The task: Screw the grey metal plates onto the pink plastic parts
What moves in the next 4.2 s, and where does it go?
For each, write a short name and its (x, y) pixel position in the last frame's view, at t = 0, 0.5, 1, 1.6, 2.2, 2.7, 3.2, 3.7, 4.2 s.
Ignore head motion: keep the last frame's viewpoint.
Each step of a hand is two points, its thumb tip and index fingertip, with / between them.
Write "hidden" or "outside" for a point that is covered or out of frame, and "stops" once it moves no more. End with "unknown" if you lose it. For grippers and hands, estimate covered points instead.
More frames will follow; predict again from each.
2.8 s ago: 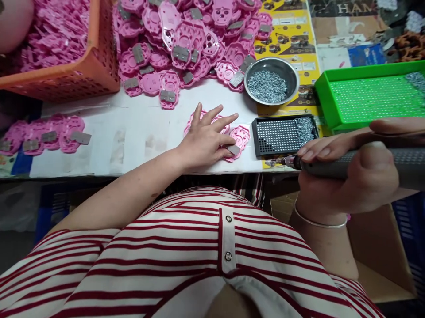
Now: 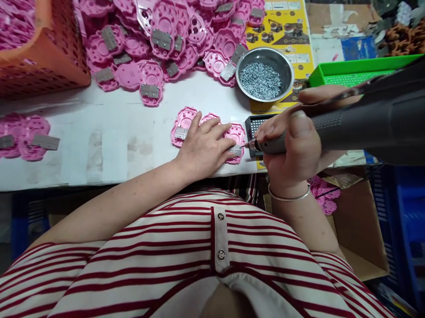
dark grey electric screwdriver: hidden hidden hidden (385, 122) (374, 158) hidden (349, 146) hidden hidden
left hand: (232, 150)/(234, 145) (233, 150)/(234, 146) (233, 148)/(236, 146) (232, 149)/(234, 147) (238, 161)/(240, 141) (242, 164)/(238, 161) (234, 160)/(234, 144) (233, 159)/(235, 145) (235, 159)/(236, 147)

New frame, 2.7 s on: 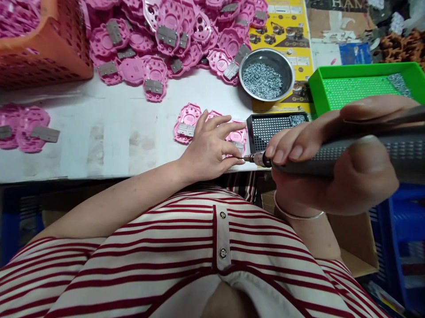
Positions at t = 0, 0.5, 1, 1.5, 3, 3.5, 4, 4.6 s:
dark grey electric screwdriver: hidden (349, 140) hidden hidden (351, 142) (339, 124) (352, 128) (407, 141)
left hand: (242, 161)/(239, 159) (235, 158)/(235, 142) (234, 157)/(236, 143) (235, 157)/(237, 145) (235, 156)/(233, 147) (233, 152)/(234, 144) (236, 156)/(234, 144) (234, 156)/(233, 145)

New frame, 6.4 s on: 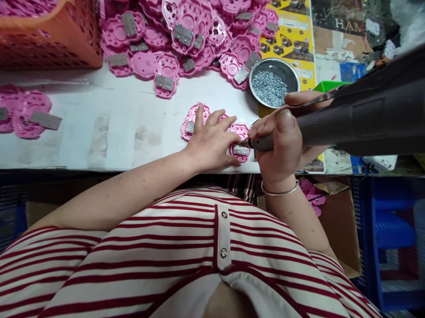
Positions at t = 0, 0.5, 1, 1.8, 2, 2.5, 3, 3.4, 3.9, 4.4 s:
dark grey electric screwdriver: hidden hidden hidden (386, 161) (383, 161) (378, 158) (405, 150) (396, 144) (390, 140) (374, 151)
pink plastic part with grey metal plate: (222, 124) (222, 124) (222, 124) (219, 129) (220, 132) (217, 132) (223, 142) stops
left hand: (239, 158)/(242, 142) (238, 156)/(241, 141) (240, 157)/(242, 142) (217, 148)/(220, 134) (218, 147)/(219, 138) (215, 137)/(215, 137) (225, 148)/(225, 146) (225, 147)/(221, 145) stops

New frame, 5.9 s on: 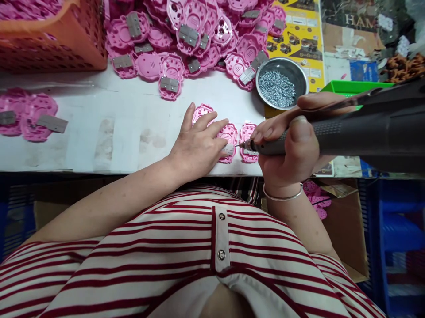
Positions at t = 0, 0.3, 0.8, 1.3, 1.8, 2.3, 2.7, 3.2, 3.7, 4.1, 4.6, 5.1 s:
dark grey electric screwdriver: (352, 134) (352, 131) (345, 123) (367, 125) outside (418, 157) (363, 155) (346, 144) (346, 151) hidden (344, 141) (340, 133)
left hand: (226, 148)/(223, 147) (226, 147)/(223, 147) (227, 148)/(223, 147) (226, 146)/(227, 148) (228, 148)/(225, 148) (229, 152)/(228, 142) (227, 160)/(228, 145) (228, 157)/(234, 144) (230, 156)/(233, 143) (236, 162)/(230, 158) (228, 157)/(228, 146) (228, 159)/(229, 148)
right hand: (290, 125)/(300, 101) (290, 123)/(295, 98) (271, 122)/(274, 94) (281, 123)/(284, 93) (358, 128)/(371, 111) (384, 128)/(397, 114) (293, 148)/(304, 115) (274, 147)/(284, 113) (269, 143)/(277, 111) (312, 140)/(320, 118) (274, 133)/(283, 108) (267, 134)/(275, 108)

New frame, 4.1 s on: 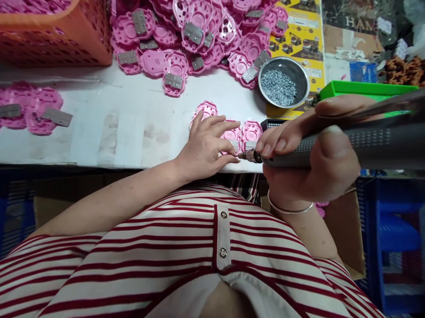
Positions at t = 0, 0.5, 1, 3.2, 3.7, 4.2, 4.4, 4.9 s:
dark grey electric screwdriver: (362, 145) (345, 134) (341, 127) (337, 123) (365, 134) (398, 148) (414, 154) (415, 144)
left hand: (238, 159)/(232, 155) (229, 154)/(230, 144) (229, 156)/(231, 145) (230, 155)/(233, 140) (230, 154)/(232, 142) (230, 154)/(232, 143) (230, 155)/(229, 145) (232, 155)/(229, 147)
right hand: (317, 130)/(324, 109) (278, 127)/(287, 103) (271, 128)/(279, 104) (273, 126)/(281, 100) unknown

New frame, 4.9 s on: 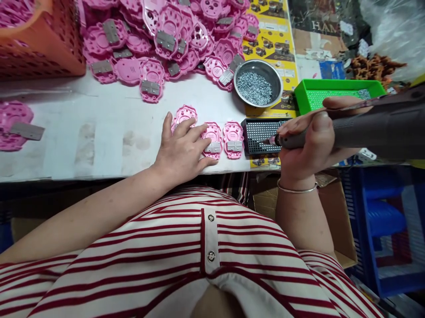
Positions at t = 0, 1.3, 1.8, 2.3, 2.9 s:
dark grey electric screwdriver: (365, 129) (289, 107) (306, 115) (325, 124) (364, 129)
right hand: (318, 115)/(325, 103) (233, 122)/(237, 97) unknown

